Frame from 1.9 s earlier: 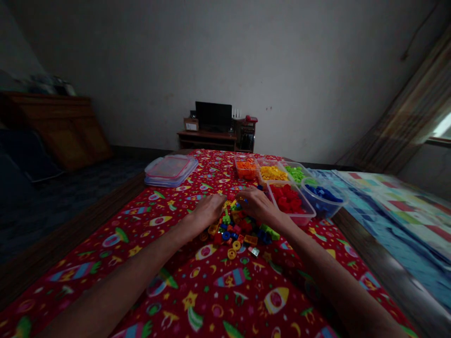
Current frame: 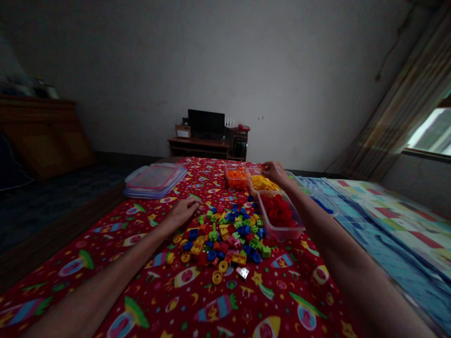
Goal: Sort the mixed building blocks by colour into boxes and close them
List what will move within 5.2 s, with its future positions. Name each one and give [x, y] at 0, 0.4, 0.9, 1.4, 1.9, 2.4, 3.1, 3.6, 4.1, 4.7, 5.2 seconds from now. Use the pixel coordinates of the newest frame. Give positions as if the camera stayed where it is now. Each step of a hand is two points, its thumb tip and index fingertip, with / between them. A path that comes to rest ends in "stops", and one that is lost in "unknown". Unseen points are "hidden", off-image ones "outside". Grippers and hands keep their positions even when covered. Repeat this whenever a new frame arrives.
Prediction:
pile of mixed building blocks: [221, 240] [221, 240] [221, 240] [221, 240] [221, 240] [221, 240] [221, 240] [221, 240] [221, 240] [221, 240] [212, 250]
left hand: [203, 204]/[202, 207] [206, 207]/[208, 205] [211, 217]/[214, 211] [207, 217]/[213, 202] [209, 216]/[212, 204] [208, 215]/[212, 205] [209, 215]/[213, 208] [208, 216]/[214, 211] [208, 216]/[213, 211] [206, 214]/[211, 211] [222, 313]/[245, 288]
right hand: [264, 172]/[261, 168] [244, 190]/[240, 191] [237, 206]/[231, 207] [222, 206]/[220, 207] [221, 214]/[218, 212] [233, 195]/[229, 193] [266, 195]/[260, 195] [277, 211]/[268, 212] unknown

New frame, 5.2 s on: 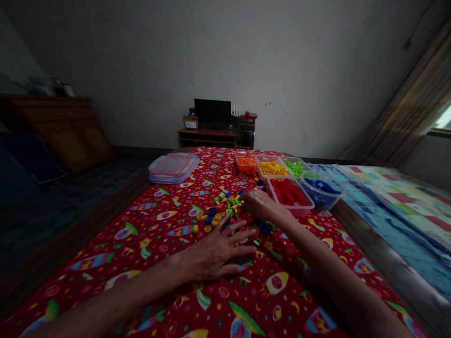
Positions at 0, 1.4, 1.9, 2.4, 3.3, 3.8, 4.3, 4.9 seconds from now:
small green block: hidden hidden hidden hidden [244, 196] [298, 159] hidden hidden
left hand: [240, 267]/[257, 250] [242, 196]/[246, 193] [235, 191]/[236, 181] [224, 208]/[227, 206] [244, 191]/[238, 182] [222, 174]/[220, 173] [221, 178]/[220, 179] [225, 196]/[230, 188]
right hand: [246, 204]/[244, 206] [264, 194]/[259, 198] [257, 204]/[250, 201] [255, 199]/[248, 198] [243, 202]/[238, 199] [294, 162]/[294, 163] [299, 152]/[299, 153] [248, 190]/[240, 185]

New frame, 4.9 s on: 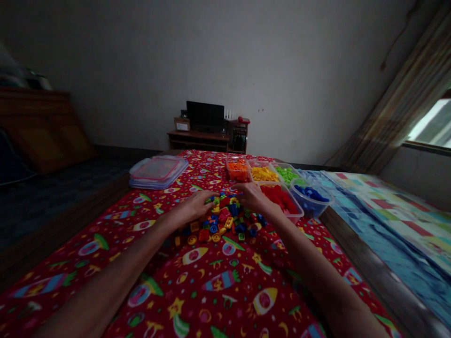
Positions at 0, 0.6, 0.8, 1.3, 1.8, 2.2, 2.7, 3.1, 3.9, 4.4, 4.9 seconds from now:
left hand: [213, 203]/[219, 195] [211, 205]/[218, 201] [221, 209]/[226, 204] [216, 218]/[219, 212] [223, 200]/[218, 197] [225, 192]/[218, 194] [202, 197]/[202, 198] [205, 206]/[209, 199] [215, 209]/[222, 204] [219, 213]/[221, 211] [222, 200]/[220, 198]
right hand: [237, 197]/[230, 192] [231, 201]/[227, 201] [230, 200]/[230, 202] [234, 199]/[233, 201] [222, 208]/[224, 209] [229, 199]/[228, 197] [258, 180]/[257, 181] [242, 199]/[238, 203] [238, 208]/[233, 205] [233, 199]/[229, 197] [231, 200]/[228, 198]

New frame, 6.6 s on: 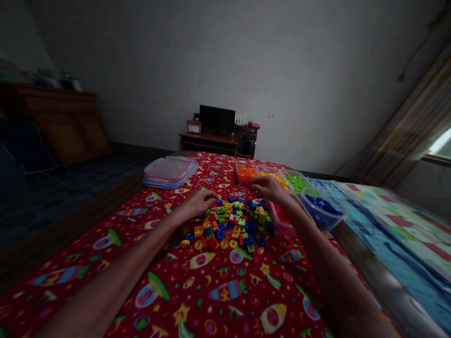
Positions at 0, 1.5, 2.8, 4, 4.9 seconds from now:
left hand: [216, 200]/[219, 201] [232, 203]/[228, 199] [221, 225]/[220, 223] [221, 212]/[222, 214] [210, 212]/[210, 211]
right hand: [253, 187]/[247, 187] [229, 204]/[225, 202] [247, 213]/[245, 213] [248, 209]/[250, 210] [261, 188]/[257, 190]

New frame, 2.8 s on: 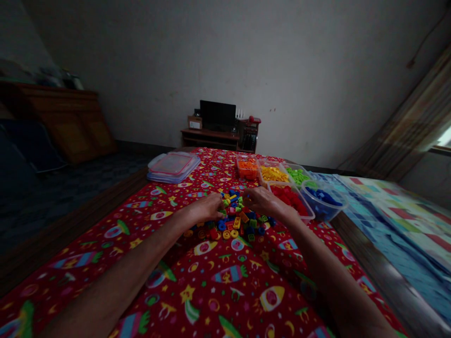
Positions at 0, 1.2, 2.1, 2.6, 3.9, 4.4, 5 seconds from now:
pile of mixed building blocks: [232, 217] [232, 217] [232, 217] [226, 215] [240, 199] [244, 204] [244, 204]
left hand: [222, 216]/[221, 214] [222, 204]/[223, 206] [212, 204]/[212, 204] [199, 252]/[196, 209] [249, 222]/[255, 219] [220, 197]/[224, 198] [237, 209]/[236, 206]
right hand: [247, 204]/[246, 205] [248, 201]/[250, 202] [260, 181]/[257, 182] [240, 220]/[238, 205] [261, 192]/[254, 188] [257, 203]/[253, 205] [254, 209]/[251, 206]

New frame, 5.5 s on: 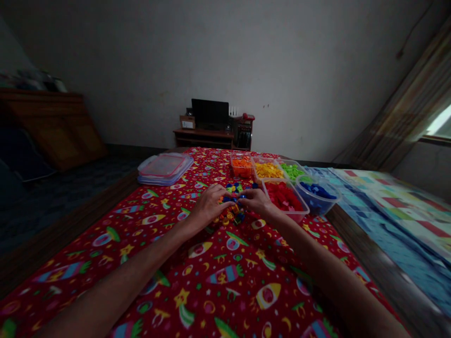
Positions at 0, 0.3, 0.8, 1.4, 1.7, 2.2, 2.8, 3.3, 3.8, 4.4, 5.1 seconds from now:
small blue block: hidden hidden hidden hidden hidden hidden hidden [218, 204] [235, 203] hidden hidden
left hand: [232, 203]/[231, 200] [231, 205]/[232, 206] [230, 208]/[233, 212] [225, 201]/[228, 204] [221, 199]/[224, 200] [211, 202]/[214, 204] [212, 208]/[214, 210] [216, 209]/[218, 209] [236, 203]/[232, 201] [259, 223]/[261, 218] [254, 215]/[257, 208]

